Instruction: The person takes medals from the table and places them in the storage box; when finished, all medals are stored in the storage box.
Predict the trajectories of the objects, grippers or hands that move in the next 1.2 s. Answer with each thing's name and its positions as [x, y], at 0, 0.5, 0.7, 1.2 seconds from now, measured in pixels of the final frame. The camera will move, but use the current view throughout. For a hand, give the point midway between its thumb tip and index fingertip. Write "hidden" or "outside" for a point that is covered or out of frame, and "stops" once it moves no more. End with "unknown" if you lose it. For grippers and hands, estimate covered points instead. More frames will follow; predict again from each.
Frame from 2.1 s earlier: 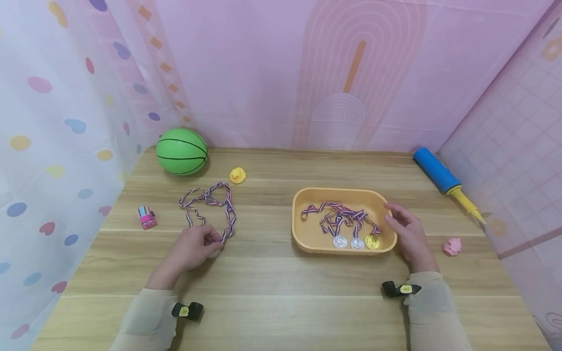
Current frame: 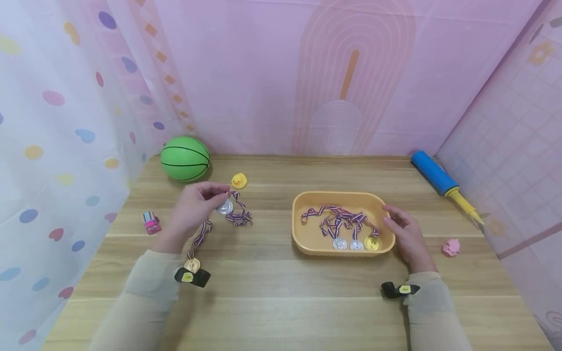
silver medal with striped ribbon: [225, 207] [247, 211] [254, 203] [252, 178]
left hand: [218, 193] [240, 199] [245, 189] [241, 165]

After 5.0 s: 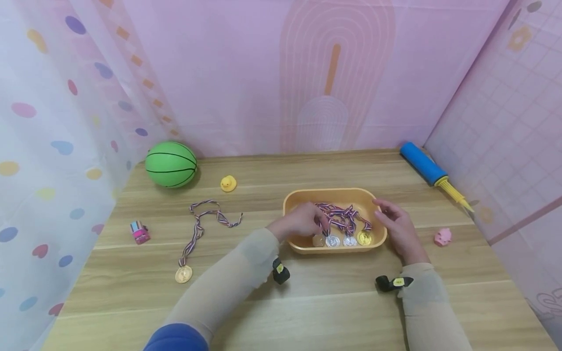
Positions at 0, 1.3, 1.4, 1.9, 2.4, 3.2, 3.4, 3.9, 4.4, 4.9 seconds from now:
left hand: [310, 231] [305, 220] [302, 215] [258, 209] [178, 239] [173, 263] [176, 266] [177, 269] stops

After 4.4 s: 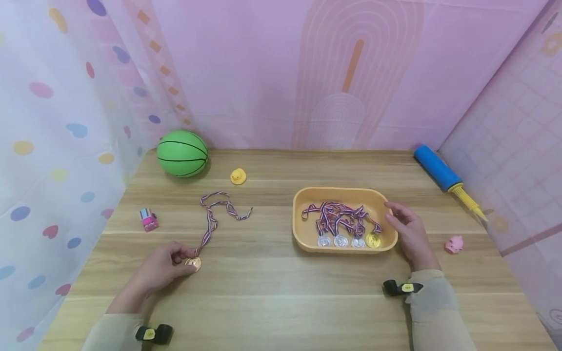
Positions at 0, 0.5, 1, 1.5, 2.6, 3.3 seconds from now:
bronze medal with striped ribbon: [193, 263] [194, 261] [185, 256] [195, 262] [209, 232] [229, 187]
left hand: [186, 261] [188, 260] [186, 256] [189, 252] [197, 221] [220, 175]

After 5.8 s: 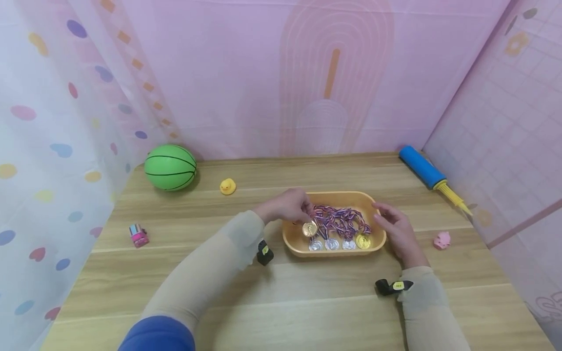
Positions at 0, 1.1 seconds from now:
bronze medal with striped ribbon: [309, 229] [300, 237]
left hand: [297, 221] [285, 224]

